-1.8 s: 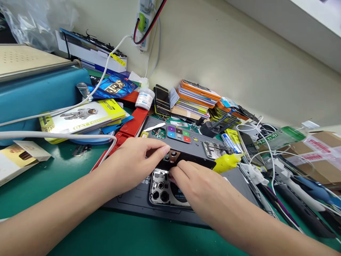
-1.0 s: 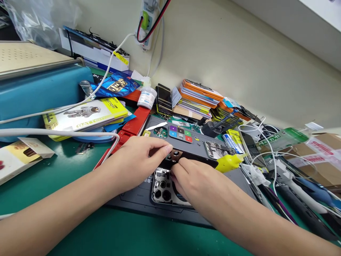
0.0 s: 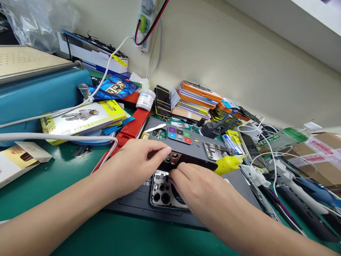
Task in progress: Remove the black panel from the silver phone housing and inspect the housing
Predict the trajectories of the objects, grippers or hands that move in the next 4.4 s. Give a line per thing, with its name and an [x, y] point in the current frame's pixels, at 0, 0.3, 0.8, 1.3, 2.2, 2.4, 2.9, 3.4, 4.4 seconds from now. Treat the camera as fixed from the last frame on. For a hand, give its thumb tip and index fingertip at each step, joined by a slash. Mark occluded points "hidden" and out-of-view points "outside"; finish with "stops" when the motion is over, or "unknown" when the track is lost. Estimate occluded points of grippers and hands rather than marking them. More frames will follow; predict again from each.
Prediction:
black phone back panel: [186, 160] [187, 161] [189, 166] [189, 166] [188, 167] [189, 167] [188, 167] [187, 166] [189, 161]
right hand: [189, 189]/[179, 189] [192, 192]/[183, 191] [202, 132]/[202, 137] [189, 140]/[195, 141] [188, 142]/[190, 141] [188, 142]/[191, 141] [188, 141]/[194, 141] [192, 135]/[192, 138] [184, 185]/[186, 193]

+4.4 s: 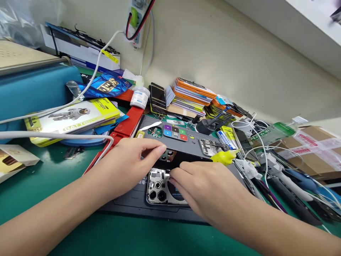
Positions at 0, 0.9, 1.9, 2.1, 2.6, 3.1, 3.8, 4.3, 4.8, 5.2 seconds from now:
black phone back panel: [184, 157] [182, 158] [183, 159] [183, 157] [182, 160] [179, 159] [198, 117] [173, 132] stops
left hand: [166, 147]/[167, 155] [166, 149]/[166, 156] [166, 148]/[166, 155] [166, 149]/[164, 158] [167, 148]/[167, 155] [165, 147]/[163, 155] [148, 117]/[154, 121] [153, 125]/[153, 130] [161, 149]/[160, 147] [162, 152]/[162, 151]
right hand: [180, 181]/[182, 189] [184, 180]/[176, 183] [184, 181]/[177, 186] [183, 180]/[177, 184] [187, 181]/[176, 190] [201, 167]/[198, 168] [218, 106]/[216, 108] [184, 142]/[188, 139] [180, 137]/[182, 138] [178, 140]/[177, 142]

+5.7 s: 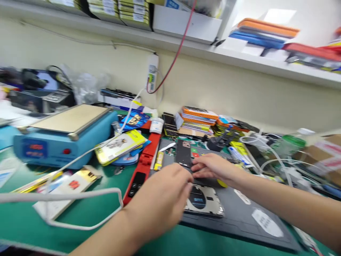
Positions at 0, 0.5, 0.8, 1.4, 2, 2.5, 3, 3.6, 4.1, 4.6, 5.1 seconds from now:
right hand: [191, 158]/[192, 162] [111, 145]/[125, 148] [60, 140]/[82, 127] [61, 142]/[73, 137] [73, 146]/[78, 128] [80, 146]/[82, 126] stops

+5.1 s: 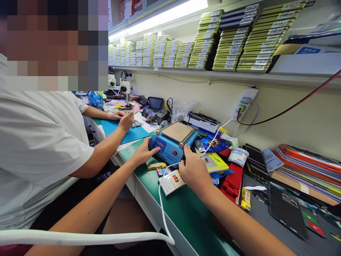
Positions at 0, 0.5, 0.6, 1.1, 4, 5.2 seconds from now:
black phone back panel: [287, 211] [287, 211] [287, 211] [287, 211] [287, 211] outside
right hand: [185, 159]/[186, 145] [185, 159]/[186, 145] [185, 159]/[185, 145] [185, 160]/[185, 145] outside outside

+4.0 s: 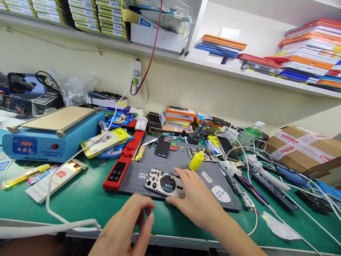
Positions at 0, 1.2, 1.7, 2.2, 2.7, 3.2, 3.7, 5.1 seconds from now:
black phone back panel: [163, 146] [158, 158] [121, 150] [20, 118] [33, 117] [33, 115] [44, 111] hidden
right hand: [170, 197]/[174, 168] [191, 151]/[180, 154] [138, 143]/[137, 143] [26, 117]/[31, 117] [26, 117]/[30, 121] [10, 121]/[10, 124] [17, 120]/[24, 121] [187, 210]/[194, 175]

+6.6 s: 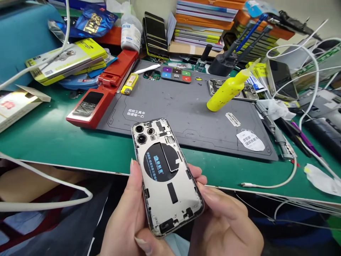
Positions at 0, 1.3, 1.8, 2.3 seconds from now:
right hand: [143, 224]/[206, 193] [148, 226]/[204, 198] [150, 223]/[201, 198] [170, 214]/[200, 193]

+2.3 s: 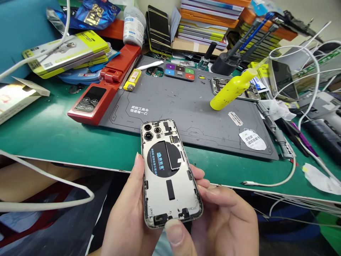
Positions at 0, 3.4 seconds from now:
left hand: [145, 151]/[196, 166] [146, 152]/[207, 162]

